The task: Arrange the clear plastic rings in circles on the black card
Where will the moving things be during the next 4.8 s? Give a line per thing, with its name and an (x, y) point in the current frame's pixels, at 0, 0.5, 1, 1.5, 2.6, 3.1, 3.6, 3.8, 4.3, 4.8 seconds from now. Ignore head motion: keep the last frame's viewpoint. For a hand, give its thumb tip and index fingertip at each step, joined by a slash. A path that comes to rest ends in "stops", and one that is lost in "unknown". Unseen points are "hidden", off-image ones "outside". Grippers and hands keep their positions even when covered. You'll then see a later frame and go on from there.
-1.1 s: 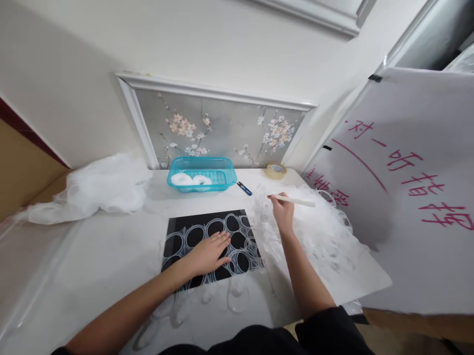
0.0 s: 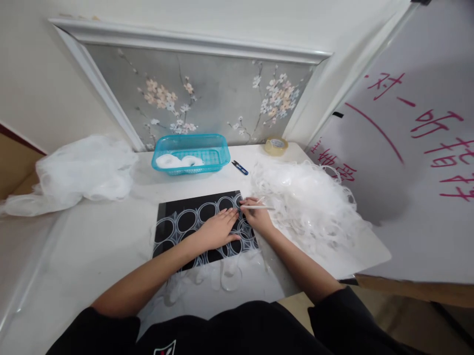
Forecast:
white pen-shaped craft tool: (257, 207) (300, 181) (368, 195) (287, 197) (205, 227) (201, 224) (194, 220) (190, 218) stops
clear plastic sheet of rings: (204, 248) (202, 253) (207, 249) (189, 262) stops
small bunch of clear plastic rings: hidden hidden hidden hidden (136, 194) (163, 209) (164, 204) (173, 201) (175, 209) (185, 210)
left hand: (241, 238)/(239, 215) (239, 238)/(239, 218) (248, 208)/(241, 210) (242, 174)/(241, 177) (140, 192)/(144, 205) (168, 230)/(173, 237) (151, 221)/(168, 218) (160, 222)/(165, 238) (162, 229)/(167, 249) (179, 229)/(187, 241)
right hand: (242, 208)/(238, 209) (274, 175)/(272, 180) (316, 179)/(312, 183) (290, 195)/(286, 197) (187, 221)/(183, 237) (167, 213)/(158, 189) (182, 218)/(160, 199) (181, 215)/(176, 175) (174, 227)/(169, 189) (195, 186)/(192, 192)

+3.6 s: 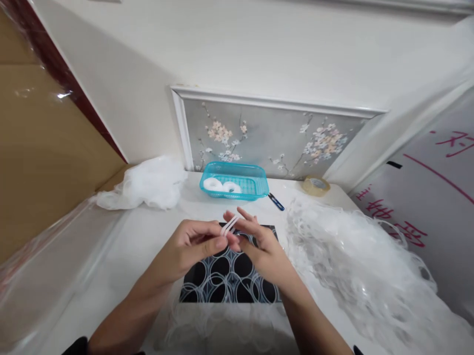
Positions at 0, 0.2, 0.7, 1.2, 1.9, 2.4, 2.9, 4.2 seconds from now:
small bunch of clear plastic rings: (230, 225) (242, 225) (246, 234) (251, 236) (240, 230) (243, 229) (246, 239) (235, 227)
left hand: (225, 240)/(234, 239) (231, 242)/(230, 258) (235, 250)/(232, 270) (245, 254)/(247, 267) (232, 237)/(239, 226) (238, 247)/(230, 274) (232, 250)/(236, 245) (227, 245)/(220, 261)
right hand: (238, 241)/(226, 219) (247, 240)/(246, 202) (247, 251)/(244, 215) (264, 216)/(260, 221) (245, 246)/(238, 247) (249, 257)/(242, 209) (258, 260)/(245, 248) (284, 234)/(244, 208)

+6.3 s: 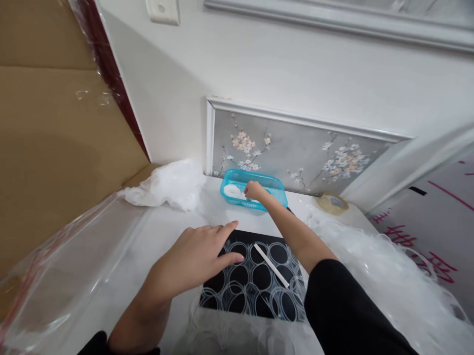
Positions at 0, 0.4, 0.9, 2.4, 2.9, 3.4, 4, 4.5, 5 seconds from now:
white pen-shaped craft tool: (271, 265) (275, 270) (353, 269) hidden hidden (440, 295) (344, 326) outside (284, 308)
clear plastic sheet of rings: (248, 294) (248, 294) (282, 297) hidden hidden hidden hidden hidden hidden
clear plastic sheet of rings: hidden hidden hidden (170, 188) (173, 204) (159, 113) (239, 287) (231, 352) (237, 279)
left hand: (241, 253)/(236, 223) (187, 192)/(187, 184) (262, 324)/(270, 307) (174, 167)/(172, 170) (193, 173)/(189, 169) (140, 32)/(138, 39) (237, 278)/(237, 287) outside/(237, 311) (243, 251)/(239, 251)
right hand: (241, 191)/(243, 188) (263, 259)/(271, 257) (331, 261)/(323, 258) unknown

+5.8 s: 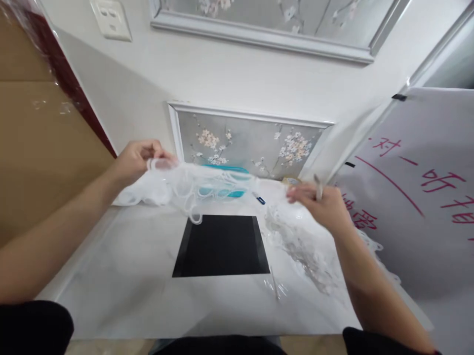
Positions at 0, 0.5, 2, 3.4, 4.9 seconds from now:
white pen-shaped craft tool: (318, 187) hidden (234, 250) (202, 256) (226, 262)
clear plastic sheet of rings: (204, 184) (221, 259) (224, 255) stops
left hand: (174, 166)/(156, 168) (190, 231)/(191, 227) (176, 264)/(174, 255) (181, 313)/(183, 298) (201, 316)/(203, 294)

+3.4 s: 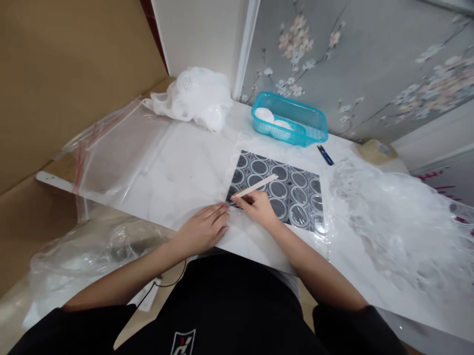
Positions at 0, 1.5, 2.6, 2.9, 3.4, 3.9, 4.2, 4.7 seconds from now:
white pen-shaped craft tool: (255, 186) (282, 201) (279, 201) (280, 200) (280, 201) (280, 200) (252, 229) (306, 214)
left hand: (228, 227)/(228, 216) (246, 236)/(248, 219) (240, 199)/(240, 178) (231, 227)/(244, 220) (236, 224)/(247, 216) (237, 225)/(246, 216) (240, 227)/(248, 215) (258, 243)/(265, 222)
right hand: (233, 197)/(231, 200) (255, 202)/(252, 205) (253, 201)/(250, 204) (254, 201)/(251, 204) (255, 201)/(252, 204) (255, 202)/(253, 205) (258, 205)/(248, 205) (281, 210)/(276, 212)

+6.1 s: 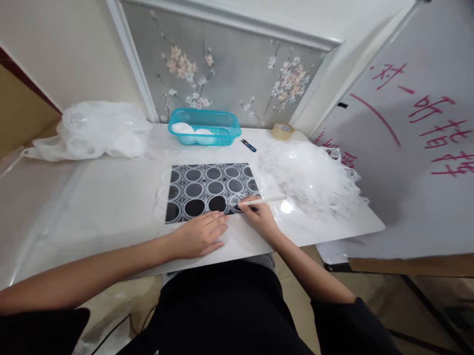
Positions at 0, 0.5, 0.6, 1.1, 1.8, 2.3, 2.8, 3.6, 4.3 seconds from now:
white pen-shaped craft tool: (261, 201) (262, 201) (262, 202) (288, 198) (281, 200) (335, 169) (266, 181) (268, 183) (248, 185)
left hand: (224, 244)/(227, 227) (236, 240)/(237, 221) (236, 240)/(238, 221) (240, 238)/(241, 220) (256, 231)/(257, 214) (255, 232)/(257, 214) (255, 217)/(249, 194) (254, 217)/(249, 195) (241, 226)/(234, 200)
right hand: (240, 205)/(239, 210) (241, 205)/(240, 210) (241, 208)/(238, 211) (272, 189)/(268, 191) (265, 200)/(262, 204) (301, 171)/(295, 169) (257, 181)/(255, 186) (256, 183)/(254, 188) (238, 185)/(236, 190)

